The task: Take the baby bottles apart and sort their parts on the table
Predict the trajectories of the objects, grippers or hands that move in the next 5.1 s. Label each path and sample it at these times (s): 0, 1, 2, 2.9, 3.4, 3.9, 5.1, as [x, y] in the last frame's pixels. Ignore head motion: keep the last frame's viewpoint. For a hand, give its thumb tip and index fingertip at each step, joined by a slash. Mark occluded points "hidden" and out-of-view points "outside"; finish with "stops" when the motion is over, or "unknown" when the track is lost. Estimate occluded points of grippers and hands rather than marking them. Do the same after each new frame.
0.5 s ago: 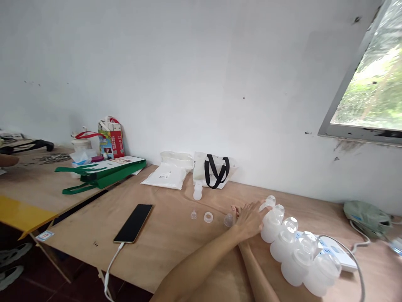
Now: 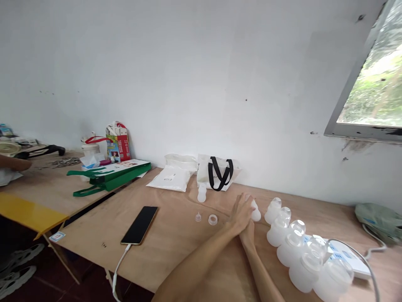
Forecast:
frosted baby bottle: [255, 212] [225, 221] [247, 211] [229, 219] [224, 216] hidden [250, 215]
clear bottle cap: [252, 204] [214, 212] [245, 201] [221, 210] [218, 205] hidden [239, 211]
clear bottle cap: [235, 223] [235, 223] [233, 250] [242, 217] [242, 217] [242, 217] hidden
left hand: [255, 208]/[259, 200] [219, 206]/[216, 212] [239, 259]/[238, 247] [222, 210]/[224, 206] [220, 204]/[219, 202] unknown
right hand: [234, 210]/[236, 206] [225, 221]/[223, 214] [243, 209]/[248, 205] [223, 220]/[224, 216] [222, 215]/[222, 216] unknown

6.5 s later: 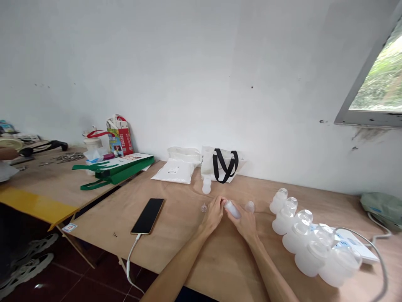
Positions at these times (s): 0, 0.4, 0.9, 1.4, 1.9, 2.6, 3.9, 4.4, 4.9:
frosted baby bottle: [232, 211] [235, 214] [234, 214] [236, 216] [238, 214] [238, 214] [234, 207] [236, 202] [223, 192]
clear silicone nipple: [224, 202] [226, 204] [224, 205] [219, 196] [204, 198] [204, 206] stops
white screw ring: [227, 205] [229, 206] [228, 209] [232, 205] [234, 203] [234, 203] [225, 204] [221, 208] [221, 211]
left hand: [226, 201]/[227, 204] [228, 200]/[227, 206] [228, 207]/[227, 208] [221, 195]/[222, 197] [206, 197]/[204, 196] [206, 205]/[204, 200] [228, 203]/[227, 202] [224, 213]/[226, 203] [222, 217]/[225, 204]
right hand: [227, 210]/[228, 203] [229, 210]/[227, 205] [229, 214]/[228, 207] [232, 208]/[229, 205] [234, 205]/[232, 206] [234, 205]/[231, 205] [234, 209]/[227, 203] [233, 206]/[240, 196] [220, 193]/[223, 190]

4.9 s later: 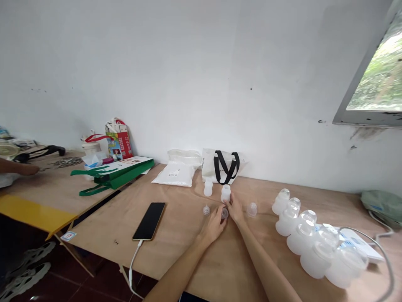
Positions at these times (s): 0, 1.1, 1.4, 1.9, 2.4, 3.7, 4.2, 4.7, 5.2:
frosted baby bottle: [225, 194] [217, 188] stops
frosted baby bottle: [281, 202] [281, 202] [281, 202] [279, 203] [258, 182] [232, 216] [236, 215] [228, 213] [230, 213]
clear bottle cap: [285, 194] [285, 194] [285, 194] [282, 194] [248, 170] [222, 200] [228, 200] [218, 201] [223, 201]
left hand: [225, 220]/[227, 206] [258, 210]/[264, 199] [276, 208]/[288, 193] [283, 197]/[286, 191] [252, 170]/[250, 165] [229, 201]/[226, 197] [228, 203]/[230, 197] [226, 201]/[223, 195] [226, 199]/[228, 201]

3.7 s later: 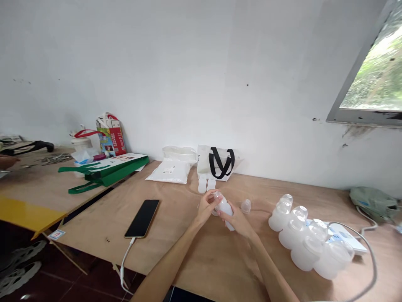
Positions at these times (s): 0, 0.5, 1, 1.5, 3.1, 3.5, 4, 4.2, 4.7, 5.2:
frosted baby bottle: [225, 212] [230, 211] [222, 210] [224, 210] [235, 211] [232, 219] [229, 213] stops
clear bottle cap: [216, 197] [222, 197] [212, 198] [217, 198] [245, 201] stops
clear silicone nipple: hidden hidden hidden hidden [235, 194] [223, 202] [210, 190] [203, 190] [200, 204] [201, 206]
white screw ring: hidden hidden hidden hidden [235, 199] [226, 207] [225, 205] [227, 203] stops
left hand: [224, 197]/[220, 194] [222, 200]/[224, 194] [220, 198]/[217, 192] [220, 196]/[223, 198] [232, 194]/[236, 194] [227, 202]/[227, 203] [212, 187]/[216, 193] [205, 187]/[204, 190] [204, 205]/[204, 205] [203, 205]/[204, 203]
right hand: [218, 212]/[219, 208] [223, 205]/[224, 207] [218, 210]/[220, 207] [218, 207]/[219, 202] [233, 198]/[230, 198] [223, 207]/[220, 208] [222, 209]/[223, 205] [223, 206]/[224, 205] stops

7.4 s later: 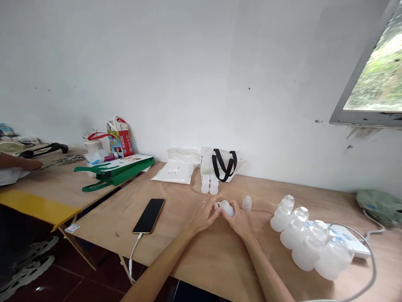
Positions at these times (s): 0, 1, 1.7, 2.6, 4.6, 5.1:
frosted baby bottle: [227, 209] [232, 202] [222, 189] stops
clear bottle cap: [284, 207] [284, 207] [284, 207] [284, 207] [284, 207] [272, 203]
left hand: [218, 209]/[221, 197] [222, 211]/[221, 208] [217, 206]/[219, 202] [198, 204]/[199, 199] [274, 216]/[290, 203] [279, 213]/[275, 199]
right hand: [223, 209]/[226, 206] [229, 206]/[233, 197] [220, 197]/[222, 194] [229, 208]/[226, 202] unknown

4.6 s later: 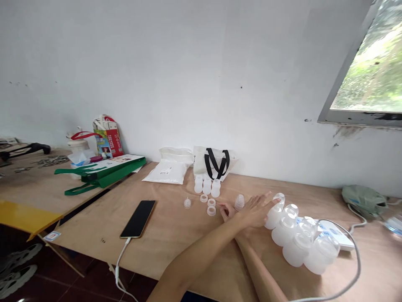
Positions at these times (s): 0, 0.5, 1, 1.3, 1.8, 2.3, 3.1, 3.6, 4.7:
frosted baby bottle: [273, 216] [265, 212] [226, 211] [219, 238] [211, 246] [222, 253] [225, 264] [243, 241] [233, 257]
clear bottle cap: [276, 206] [264, 202] [208, 201] [206, 222] [203, 231] [208, 235] [204, 237] [212, 208] [237, 199]
left hand: [265, 215]/[280, 201] [270, 211]/[266, 198] [213, 202]/[208, 195] [209, 230]/[206, 217] [207, 233]/[207, 234] [213, 236]/[214, 231] [195, 236]/[194, 224] [216, 206]/[214, 197] [219, 244]/[221, 241]

